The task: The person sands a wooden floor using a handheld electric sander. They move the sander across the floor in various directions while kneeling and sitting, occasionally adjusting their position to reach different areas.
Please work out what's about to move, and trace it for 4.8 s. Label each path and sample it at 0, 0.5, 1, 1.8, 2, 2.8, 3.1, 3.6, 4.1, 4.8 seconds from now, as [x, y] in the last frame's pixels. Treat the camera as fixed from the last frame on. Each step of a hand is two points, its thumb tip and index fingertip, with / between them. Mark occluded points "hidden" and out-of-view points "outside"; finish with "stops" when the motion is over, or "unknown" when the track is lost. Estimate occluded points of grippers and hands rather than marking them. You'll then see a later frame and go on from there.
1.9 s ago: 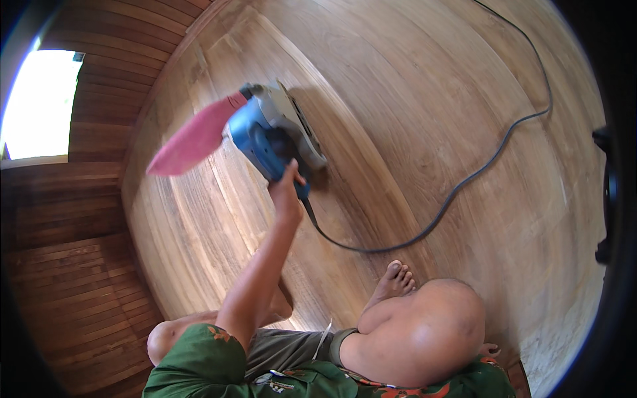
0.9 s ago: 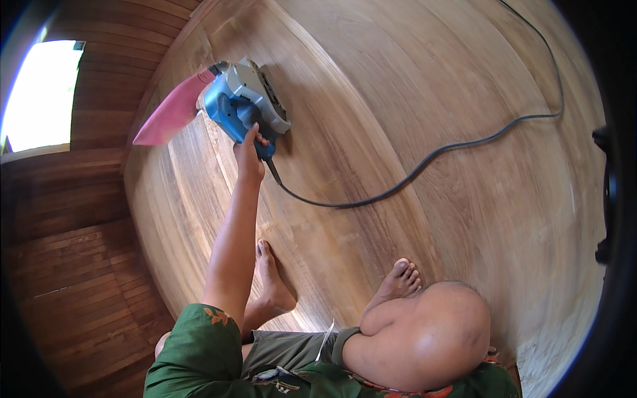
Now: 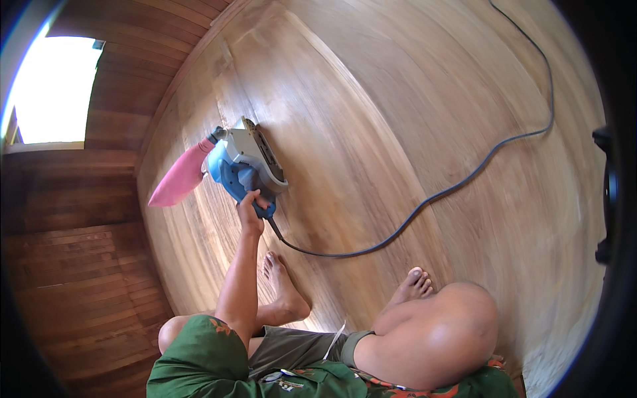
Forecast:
blue belt sander with pink dust bag: [245, 164] [237, 163] [253, 141] [231, 126] [210, 115] [227, 75] [235, 54] [229, 49] [222, 51] [232, 61]
left hand: [257, 191]/[255, 195] [260, 175]/[259, 180] [288, 161]/[286, 157] [251, 172]/[250, 170] [216, 201]/[208, 211] unknown
right hand: [480, 336]/[484, 341] [483, 307]/[493, 306] [335, 231]/[344, 209] [242, 138]/[253, 139] [220, 124]/[228, 126] [238, 83]/[241, 88] [245, 60]/[250, 62] [238, 54]/[244, 55] [229, 54]/[235, 55] [243, 68]/[248, 73]

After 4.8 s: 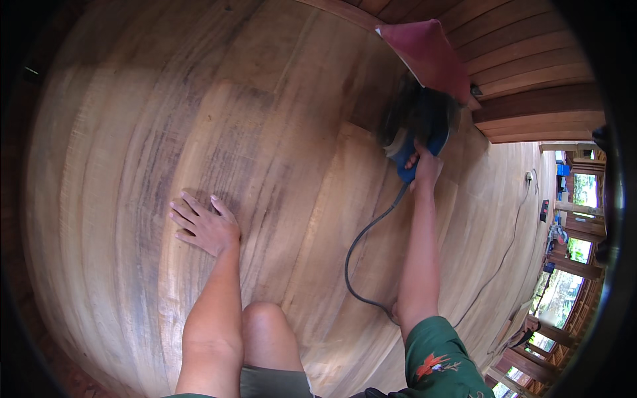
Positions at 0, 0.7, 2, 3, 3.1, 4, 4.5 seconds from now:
blue belt sander with pink dust bag: [420, 121] [401, 118] [393, 125] [387, 122] [384, 118] [374, 105] [362, 166]
right hand: [416, 140]/[416, 152] [390, 143]/[393, 148] [388, 149]/[388, 156] [374, 146]/[376, 154] [371, 144]/[373, 153] [360, 133]/[360, 145] [346, 201]/[351, 210]

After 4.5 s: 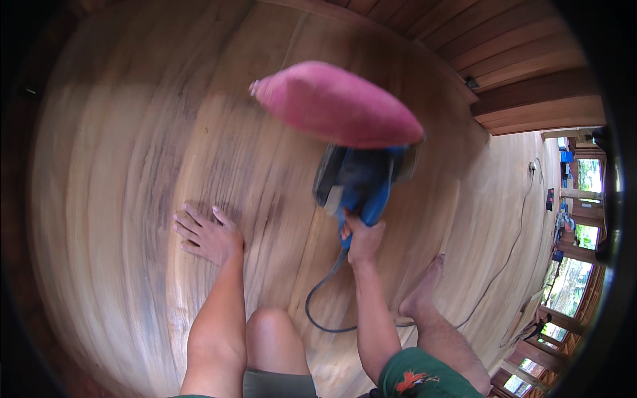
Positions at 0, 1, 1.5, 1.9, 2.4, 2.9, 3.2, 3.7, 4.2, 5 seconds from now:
blue belt sander with pink dust bag: [360, 174] [336, 131] [362, 112] [392, 137] [419, 159] [408, 168] [387, 171] [345, 156] [314, 234] [304, 281]
right hand: [345, 211]/[351, 219] [317, 178]/[316, 183] [347, 145]/[350, 156] [382, 164]/[384, 175] [409, 183]/[413, 189] [396, 196]/[400, 200] [372, 201]/[375, 210] [341, 173]/[345, 184] [305, 254]/[310, 262] [285, 308]/[287, 312]

